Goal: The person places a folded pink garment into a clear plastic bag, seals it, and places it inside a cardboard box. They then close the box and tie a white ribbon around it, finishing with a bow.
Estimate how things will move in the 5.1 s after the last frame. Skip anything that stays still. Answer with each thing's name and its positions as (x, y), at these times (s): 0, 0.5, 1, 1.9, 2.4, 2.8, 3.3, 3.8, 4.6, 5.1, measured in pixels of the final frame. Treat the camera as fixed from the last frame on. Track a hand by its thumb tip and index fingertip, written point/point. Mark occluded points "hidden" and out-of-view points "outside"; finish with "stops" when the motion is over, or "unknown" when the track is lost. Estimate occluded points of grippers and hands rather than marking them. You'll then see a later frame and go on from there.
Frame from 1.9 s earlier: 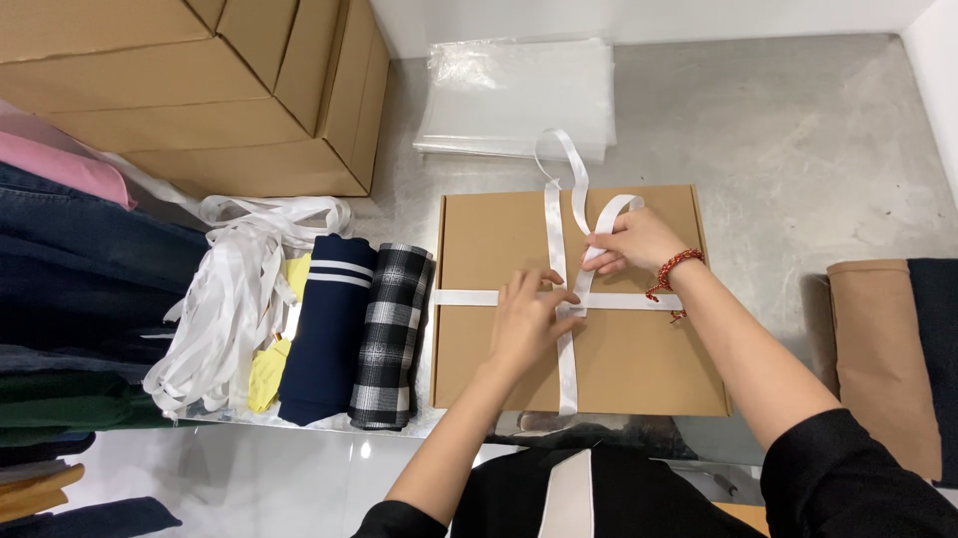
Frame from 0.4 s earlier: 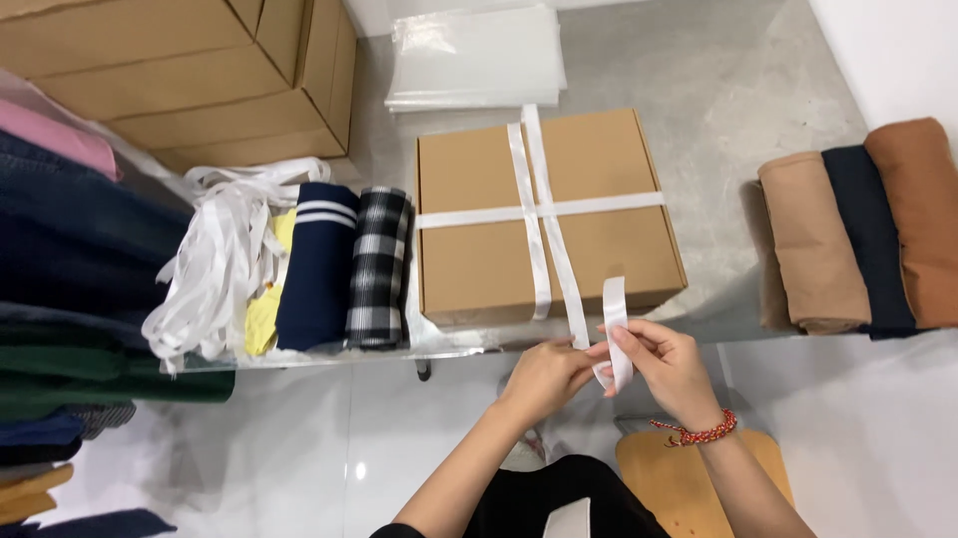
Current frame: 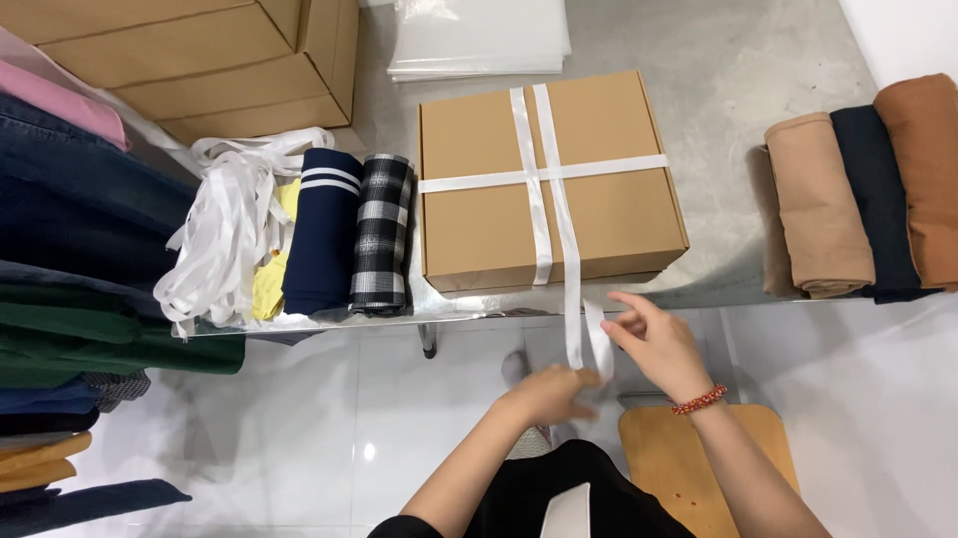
white satin ribbon: (563, 217) (552, 182) (548, 203) (553, 226) (557, 232) (550, 209) (539, 184) (522, 168) (532, 152) (543, 156)
left hand: (596, 413)/(606, 386) (546, 222)/(515, 208) (570, 276)/(549, 278) (570, 321)/(571, 328) (522, 291)/(525, 286) (504, 232)/(507, 225) (524, 155)/(510, 125) (525, 61)/(508, 65) (566, 201)/(536, 182) (556, 197)/(545, 197)
right hand: (607, 323)/(610, 296) (578, 260)/(580, 245) (547, 205)/(546, 211) (536, 239)/(544, 213) (553, 282)/(547, 260) (538, 234)/(536, 214) (527, 214)/(526, 197) (517, 138)/(523, 135) outside outside

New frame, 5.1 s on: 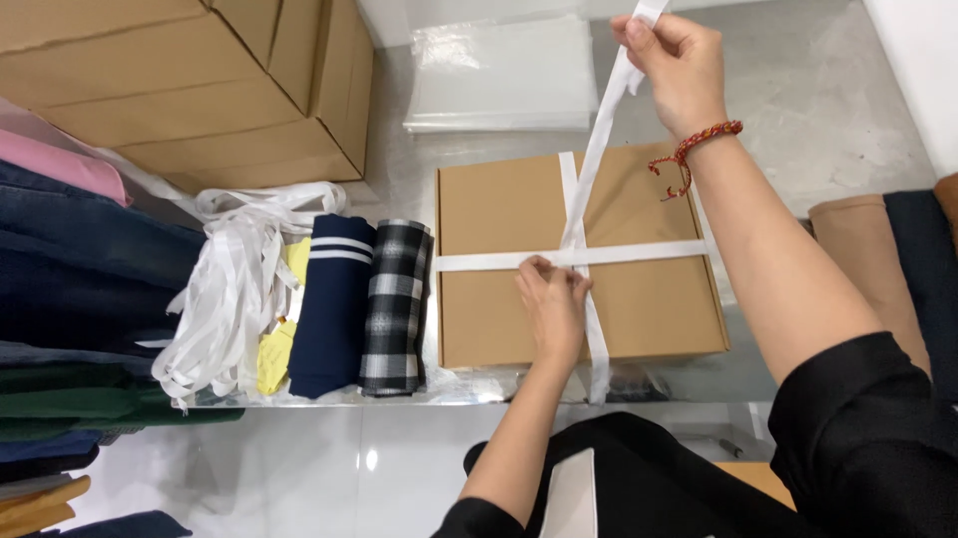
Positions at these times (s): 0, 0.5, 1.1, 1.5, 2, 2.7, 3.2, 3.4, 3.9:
white satin ribbon: (575, 248) (578, 254) (571, 254) (567, 260) (561, 261) (544, 255) (539, 257) (540, 260) (539, 240)
left hand: (585, 280)/(573, 280) (581, 276)/(573, 282) (548, 271)/(563, 243) (552, 277)/(570, 253) (551, 277)/(557, 246) (513, 255)/(507, 264) (507, 189)/(515, 208) (524, 202)/(529, 214) (554, 236)/(557, 232)
right hand: (628, 18)/(615, 23) (660, 44)/(677, 54) (855, 144)/(831, 145) (699, 259)/(721, 257) (591, 279)/(607, 279) (586, 214)/(583, 237) (560, 243)/(548, 256) (562, 239)/(548, 241) (542, 241)/(525, 225)

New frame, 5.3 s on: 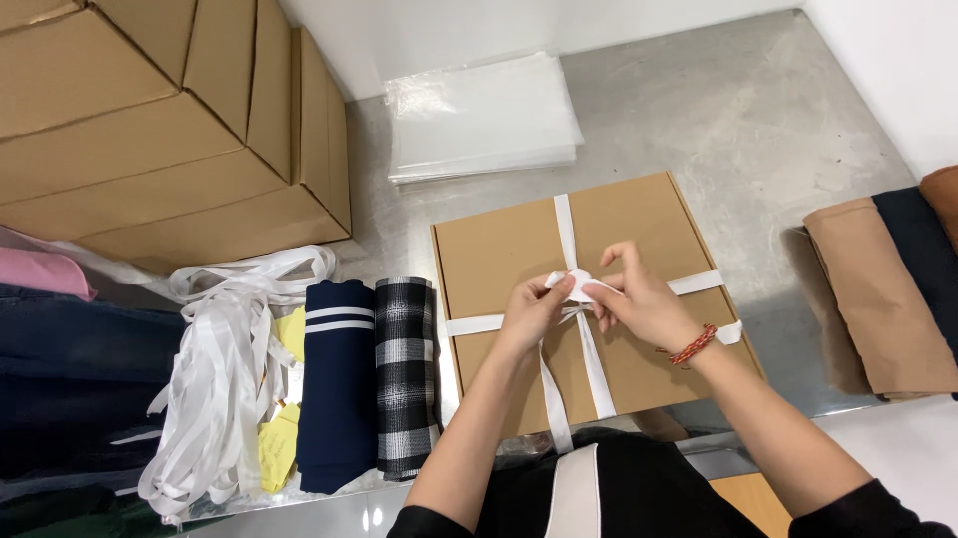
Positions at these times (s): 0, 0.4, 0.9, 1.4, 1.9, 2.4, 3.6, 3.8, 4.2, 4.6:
left hand: (578, 275)/(585, 277) (576, 276)/(589, 285) (579, 322)/(596, 299) (577, 320)/(590, 307) (572, 321)/(590, 309) (556, 303)/(572, 283) (519, 290)/(517, 282) (578, 315)/(575, 295) (577, 314)/(569, 287) (586, 306)/(573, 287)
right hand: (590, 291)/(595, 271) (599, 292)/(592, 278) (624, 277)/(606, 273) (599, 297)/(593, 286) (602, 299)/(597, 291) (639, 272)/(634, 268) (635, 283)/(648, 263) (623, 293)/(623, 290) (616, 233)/(640, 194) (598, 249)/(610, 217)

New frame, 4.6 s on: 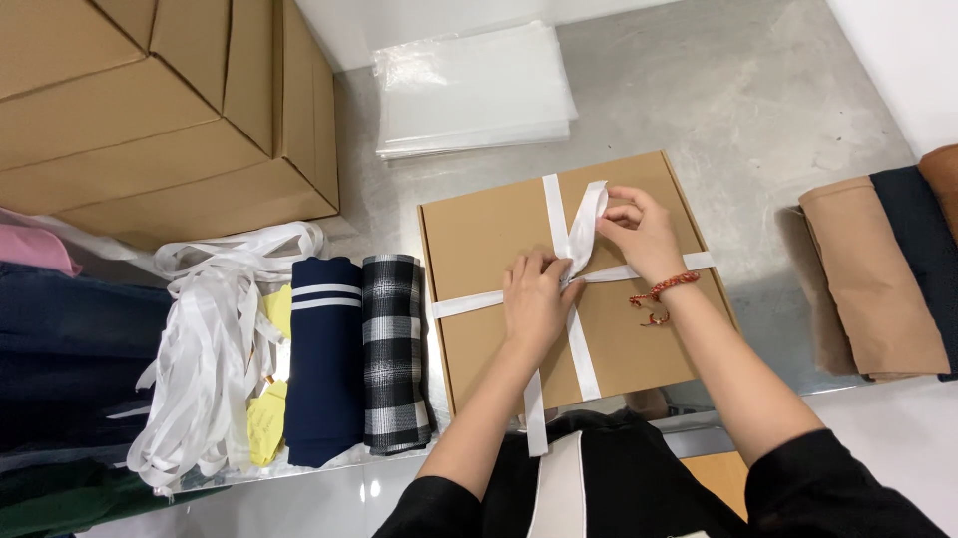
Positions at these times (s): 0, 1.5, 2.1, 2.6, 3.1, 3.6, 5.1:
left hand: (581, 285)/(568, 266) (564, 276)/(551, 265) (529, 253)/(532, 256) (545, 289)/(548, 282) (559, 324)/(565, 319) (475, 293)/(464, 298) (517, 338)/(504, 308)
right hand: (594, 227)/(608, 194) (591, 304)/(599, 292) (568, 285)/(562, 270) (559, 281)/(560, 270) (571, 262)/(571, 267) (599, 222)/(599, 216) (617, 330)/(614, 283)

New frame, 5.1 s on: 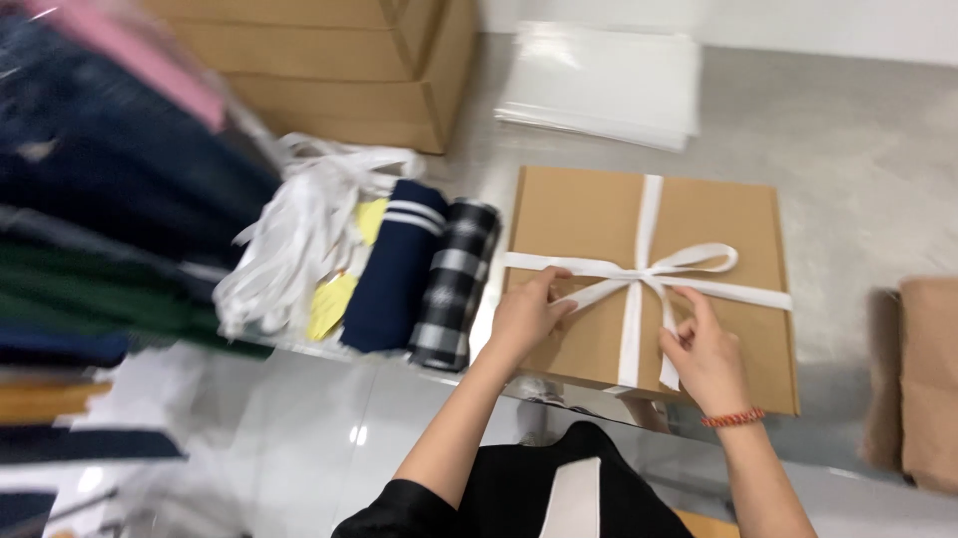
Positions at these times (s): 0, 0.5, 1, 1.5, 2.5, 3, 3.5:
yellow pencil: hidden hidden hidden hidden (355, 255) (407, 241) (390, 238)
left hand: (570, 310)/(566, 280) (406, 327)/(408, 323) (320, 308)/(322, 297) (310, 300)/(315, 287) (344, 260)/(341, 253) (381, 230)/(387, 227) (371, 252)/(358, 230)
right hand: (666, 335)/(679, 292) (564, 351)/(559, 335) (341, 280)/(347, 279) (332, 264)/(358, 258) (344, 250)/(344, 248) (404, 238)/(397, 240) (391, 233)/(381, 227)

